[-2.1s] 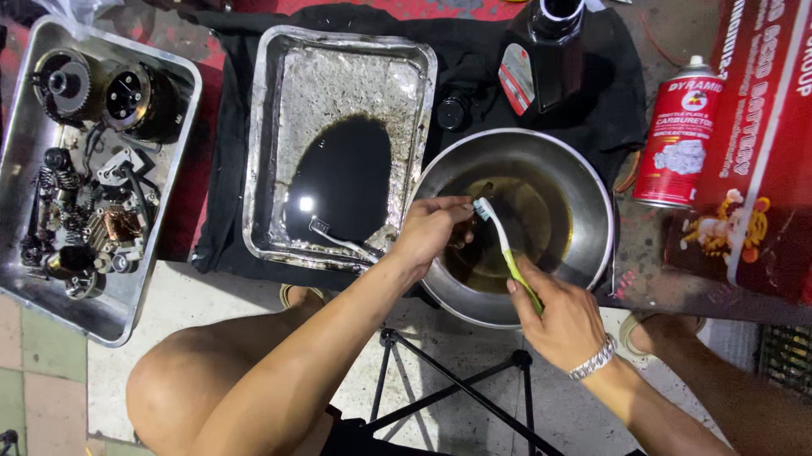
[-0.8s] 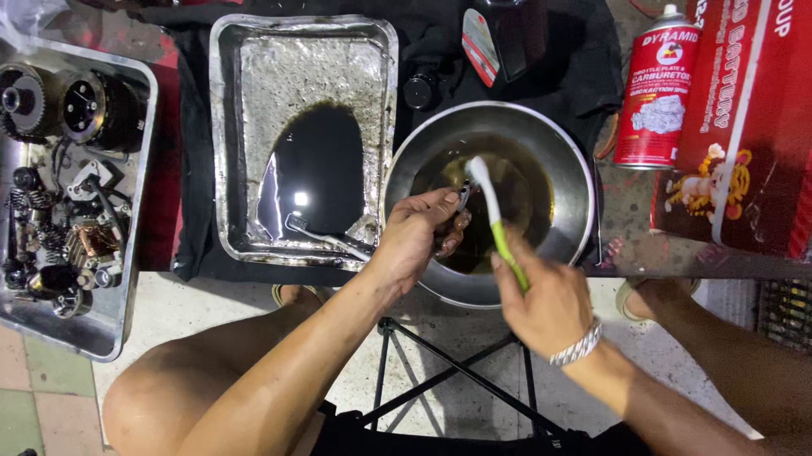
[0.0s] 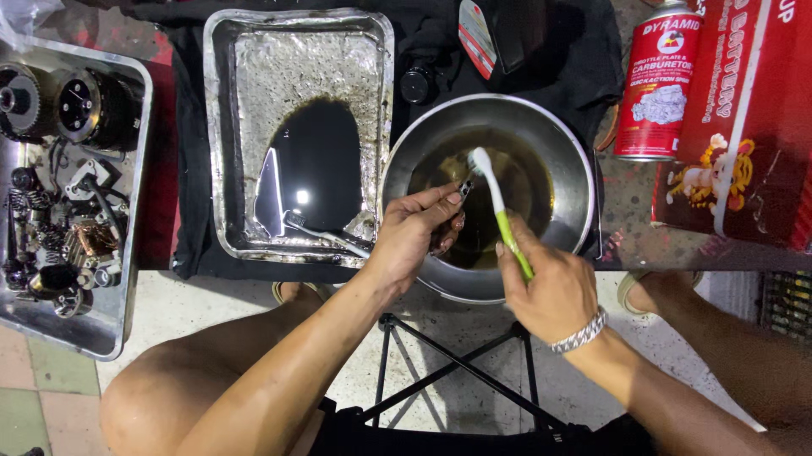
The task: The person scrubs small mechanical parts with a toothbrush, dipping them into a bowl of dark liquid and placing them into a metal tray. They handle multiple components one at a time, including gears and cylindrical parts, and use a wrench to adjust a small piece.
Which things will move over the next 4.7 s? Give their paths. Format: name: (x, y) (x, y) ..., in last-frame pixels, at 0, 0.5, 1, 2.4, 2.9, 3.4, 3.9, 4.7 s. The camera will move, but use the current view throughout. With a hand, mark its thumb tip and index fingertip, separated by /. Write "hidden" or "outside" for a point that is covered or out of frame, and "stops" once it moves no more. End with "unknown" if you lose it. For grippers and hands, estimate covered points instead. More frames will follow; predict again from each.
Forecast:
green and white toothbrush: (501, 213) (507, 207) (508, 216) (492, 231) (511, 217) (516, 214) (532, 208) (530, 209)
right hand: (501, 249)/(510, 213) (509, 245)/(520, 209) (510, 254)/(517, 215) (502, 265)/(508, 225) (510, 259)/(516, 224) (515, 250)/(522, 217) (529, 246)/(538, 213) (529, 242)/(534, 211)

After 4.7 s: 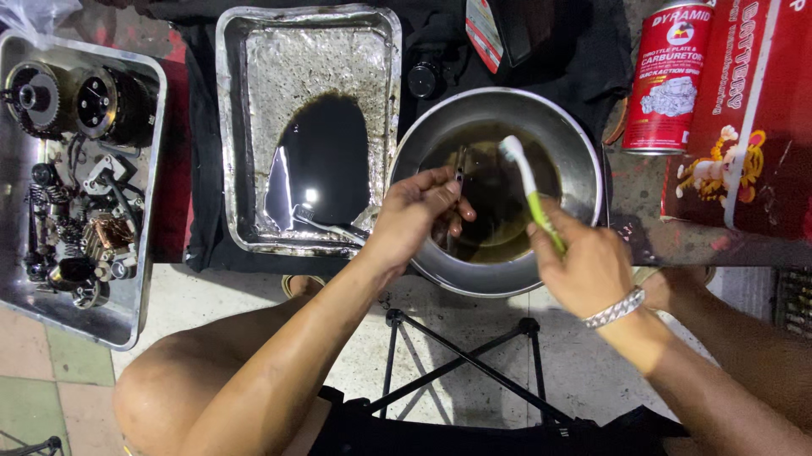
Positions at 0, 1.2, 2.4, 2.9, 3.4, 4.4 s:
green and white toothbrush: (533, 196) (522, 207) (510, 197) (520, 201) (527, 195) (527, 195)
small slender metal part: (459, 171) (558, 171) (424, 173) hidden hidden hidden
metal piston: (71, 270) (71, 270) (71, 270) (71, 270) (71, 270) (150, 295)
left hand: (453, 187)/(462, 175) (536, 187)/(538, 166) (438, 184)/(436, 162) (445, 225)/(438, 207) (412, 244)/(409, 225) (197, 294)/(173, 264)
right hand: (534, 232)/(540, 201) (530, 260)/(532, 238) (523, 243)/(518, 197) (532, 257)/(533, 205) (499, 264)/(504, 230) (219, 295)/(211, 272)

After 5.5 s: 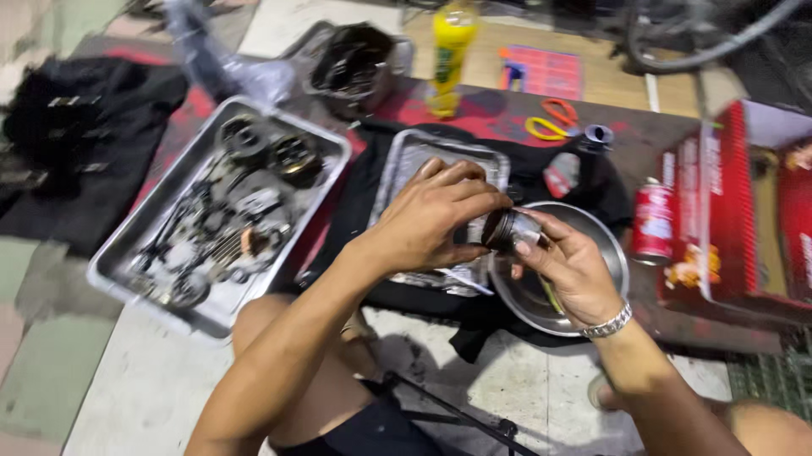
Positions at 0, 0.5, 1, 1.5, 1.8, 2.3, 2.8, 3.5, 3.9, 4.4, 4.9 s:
metal piston: (510, 232) (566, 253) (562, 251) (567, 249) (566, 249) (573, 242) (571, 243) (565, 242) (559, 246) (557, 243) (551, 248)
left hand: (483, 259)/(508, 203) (548, 274)/(561, 222) (547, 271)/(561, 220) (546, 265)/(552, 226) (548, 263)/(551, 229) (541, 246)/(546, 233) (540, 247)/(539, 235) (542, 242)/(551, 221) (543, 249)/(555, 216) (539, 242)/(549, 221) (536, 246)/(552, 216)
right hand: (521, 249)/(514, 215) (558, 285)/(566, 235) (550, 274)/(557, 237) (553, 268)/(562, 229) (550, 270)/(554, 232) (554, 252)/(581, 218) (553, 250)/(585, 221) (548, 253)/(561, 226) (562, 247)/(549, 233) (557, 246)/(559, 229) (565, 244)/(546, 244)

